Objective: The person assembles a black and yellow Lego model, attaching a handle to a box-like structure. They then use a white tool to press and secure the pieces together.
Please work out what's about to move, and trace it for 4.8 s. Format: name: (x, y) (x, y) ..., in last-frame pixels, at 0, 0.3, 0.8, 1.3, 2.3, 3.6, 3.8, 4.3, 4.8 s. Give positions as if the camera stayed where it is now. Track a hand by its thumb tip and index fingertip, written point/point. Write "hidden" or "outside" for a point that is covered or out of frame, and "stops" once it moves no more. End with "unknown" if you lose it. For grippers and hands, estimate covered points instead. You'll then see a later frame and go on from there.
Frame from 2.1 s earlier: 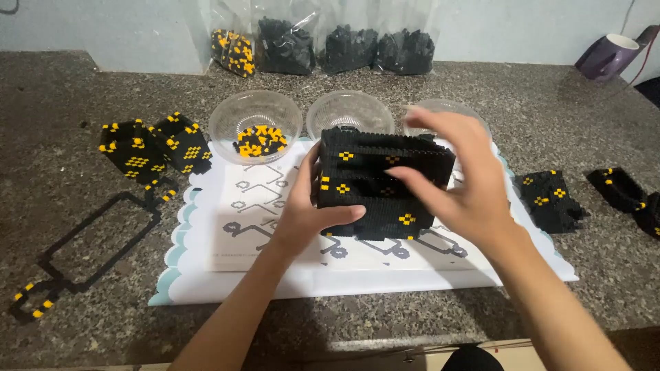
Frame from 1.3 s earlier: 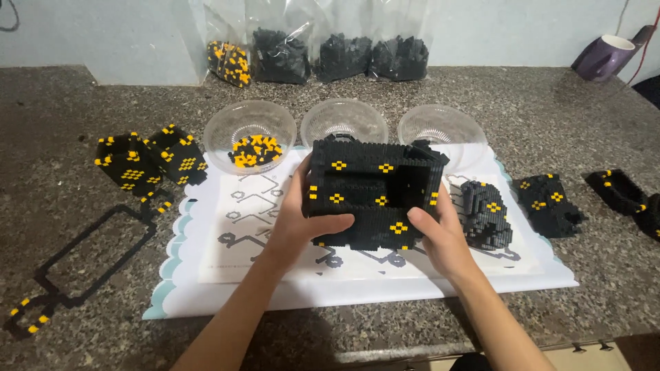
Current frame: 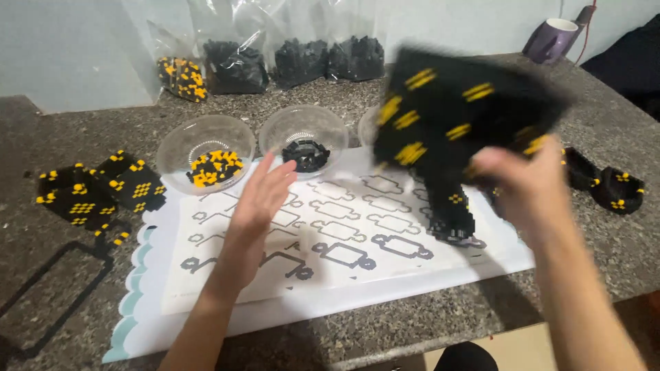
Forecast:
large black and yellow brick box: (464, 113) (543, 83) (471, 158) (231, 254) (89, 268) (101, 266) stops
thin black brick frame with end loops: (49, 294) (49, 294) (49, 294) (49, 294) (49, 294) outside outside (307, 119) (363, 160)
left hand: (267, 211)/(273, 156) (276, 194)/(273, 156) (278, 205)/(286, 166) (201, 327)/(158, 246) (132, 323)/(10, 306) outside outside (233, 215)/(202, 137) (303, 221)/(296, 169)
right hand: (473, 158)/(489, 117) (556, 101)/(583, 101) (486, 194)/(496, 143) (267, 284)/(254, 221) (329, 238)/(320, 223) (353, 219)/(344, 210) (351, 217)/(344, 209) (399, 210)/(405, 195) (348, 246)/(359, 160)

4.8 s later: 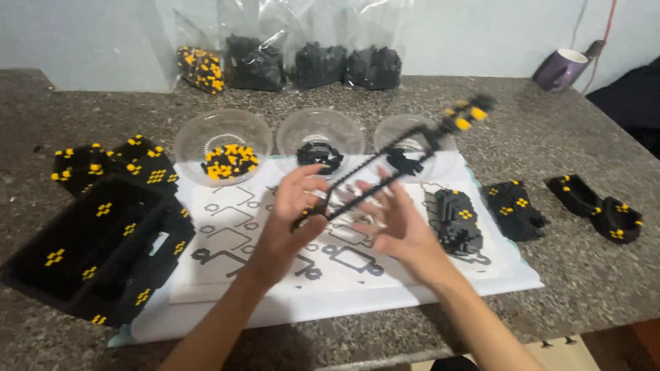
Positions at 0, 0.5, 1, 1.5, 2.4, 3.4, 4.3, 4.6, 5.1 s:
thin black brick frame with end loops: (382, 168) (435, 166) (574, 138) (567, 142) (429, 149) (420, 168) (417, 175) stops
small black brick tube with yellow flowers: (457, 222) (457, 222) (457, 222) (467, 224) (341, 209) (354, 207) (351, 205) stops
left hand: (328, 223)/(319, 171) (344, 227)/(322, 172) (451, 239)/(412, 208) (491, 215)/(456, 205) (376, 204)/(346, 177) (370, 198)/(350, 164) (373, 212)/(352, 171) (374, 214)/(352, 169) (374, 212)/(351, 165)
right hand: (367, 251)/(378, 168) (408, 198)/(400, 146) (522, 142)/(555, 120) (510, 146)/(547, 133) (424, 159)/(408, 140) (416, 181)/(402, 156) (415, 205)/(402, 142) (412, 207)/(403, 143) (419, 197)/(398, 149)

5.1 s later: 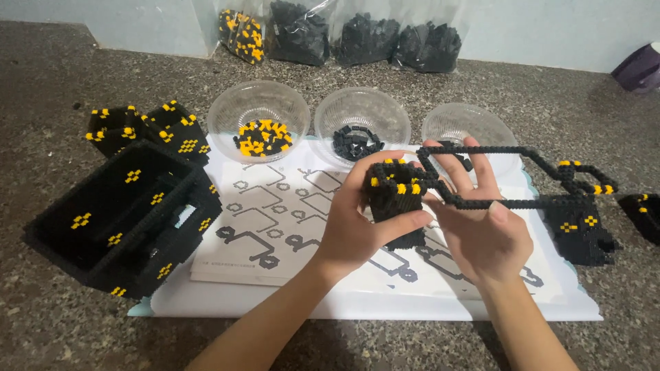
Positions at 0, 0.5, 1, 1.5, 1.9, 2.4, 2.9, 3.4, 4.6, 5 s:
thin black brick frame with end loops: (491, 177) (486, 182) (493, 188) (502, 189) (517, 176) (510, 180) (511, 181) (491, 188) (508, 187) (507, 186)
small black brick tube with yellow flowers: (396, 204) (396, 199) (400, 199) (396, 195) (398, 204) (343, 223) (391, 231) (406, 239) (422, 239) (419, 244)
left hand: (427, 217)/(405, 159) (430, 224)/(404, 159) (429, 227)/(413, 170) (427, 224)/(409, 165) (418, 246)/(419, 168) (332, 181)/(406, 178) (414, 206)/(418, 194) (398, 199)/(405, 194) (428, 211)/(447, 213) (436, 234)/(427, 205)
right hand: (490, 209)/(463, 145) (488, 220)/(461, 135) (486, 233)/(469, 133) (496, 235)/(477, 137) (538, 216)/(489, 130) (564, 179)/(481, 130) (578, 179)/(489, 131) (519, 198)/(458, 136) (469, 221)/(495, 127) (472, 224)/(497, 129)

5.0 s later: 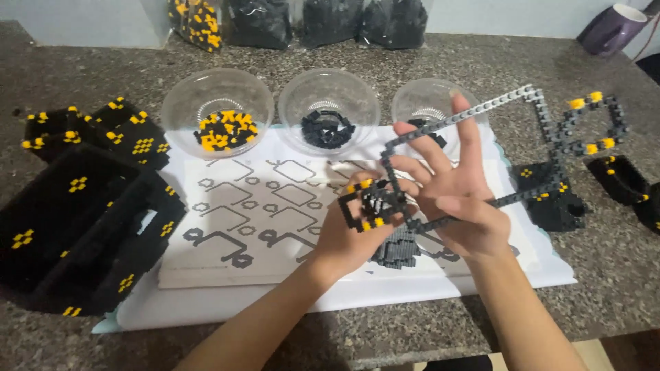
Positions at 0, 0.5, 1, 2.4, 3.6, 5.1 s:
thin black brick frame with end loops: (470, 159) (478, 160) (480, 159) (461, 155) (450, 158) (444, 148)
small black brick tube with yellow flowers: (389, 227) (388, 226) (397, 234) (394, 239) stops
left hand: (407, 214)/(397, 185) (400, 210)/(396, 197) (407, 220)/(395, 200) (391, 197)/(353, 149) (375, 179)/(380, 168) (373, 184)/(374, 174)
right hand: (436, 201)/(457, 100) (431, 200)/(474, 97) (430, 204)/(480, 98) (481, 152)/(451, 121) (470, 145)/(440, 128) (439, 171)/(431, 127)

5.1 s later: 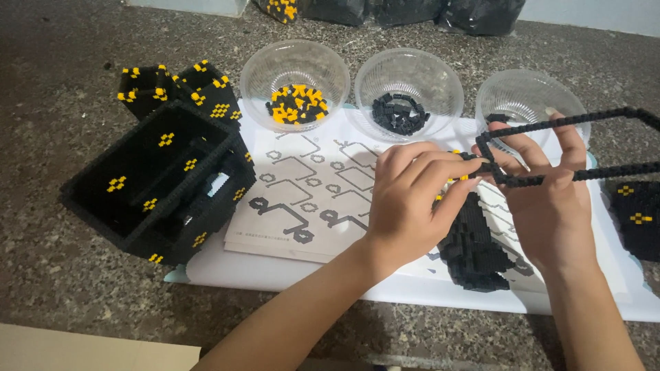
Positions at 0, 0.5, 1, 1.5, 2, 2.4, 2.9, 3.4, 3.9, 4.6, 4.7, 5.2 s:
thin black brick frame with end loops: (572, 146) (562, 143) (522, 149) (515, 150) (528, 141) (557, 132) (563, 126) (517, 85) (552, 114) (556, 149) (564, 149) (574, 175)
small black brick tube with yellow flowers: (472, 243) (472, 243) (472, 243) (472, 243) (472, 243) (472, 243) (472, 243) (472, 236) (462, 212) (453, 216) stops
left hand: (472, 176)/(476, 165) (473, 175)/(480, 164) (466, 176)/(474, 146) (453, 164)/(472, 148) (469, 161)/(463, 125) (456, 159)/(461, 152) (462, 155)/(462, 164) (436, 126)/(437, 133) (461, 141)/(449, 159) (473, 165)/(463, 179) (476, 170)/(472, 180) (488, 180)/(481, 193)
right hand: (562, 172)/(549, 121) (562, 171)/(549, 117) (528, 161)/(548, 121) (519, 177)/(515, 179) (555, 173)/(554, 108) (545, 199)/(532, 109) (545, 212)/(523, 99) (437, 215)/(453, 196) (426, 236)/(467, 147) (427, 243)/(468, 155) (429, 244)/(470, 154) (434, 246)/(481, 161)

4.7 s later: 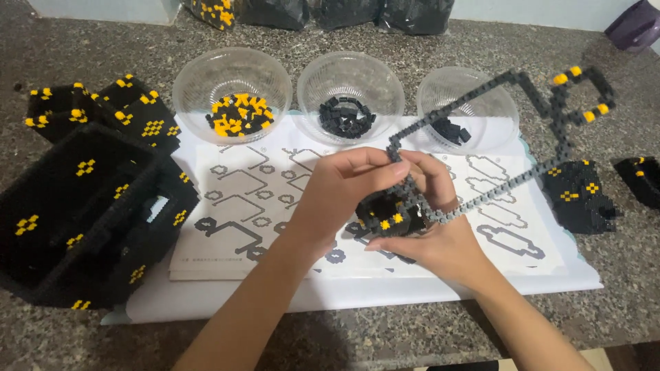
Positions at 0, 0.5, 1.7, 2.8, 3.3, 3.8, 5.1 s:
thin black brick frame with end loops: (477, 144) (489, 168) (490, 191) (478, 177) (466, 162) (466, 165) (435, 139)
small black brick tube with yellow flowers: (393, 217) (394, 218) (411, 222) (405, 208) (398, 200) (390, 196) (396, 202)
left hand: (404, 170)/(402, 180) (416, 179)/(412, 192) (419, 192)/(419, 200) (418, 177)/(410, 193) (422, 152)/(376, 137) (397, 138)/(404, 131) (401, 176)/(413, 166)
right hand: (370, 247)/(400, 155) (378, 247)/(412, 159) (381, 251)/(391, 165) (428, 242)/(397, 148) (389, 206)/(381, 163) (390, 208)/(385, 169) (433, 215)/(390, 169)

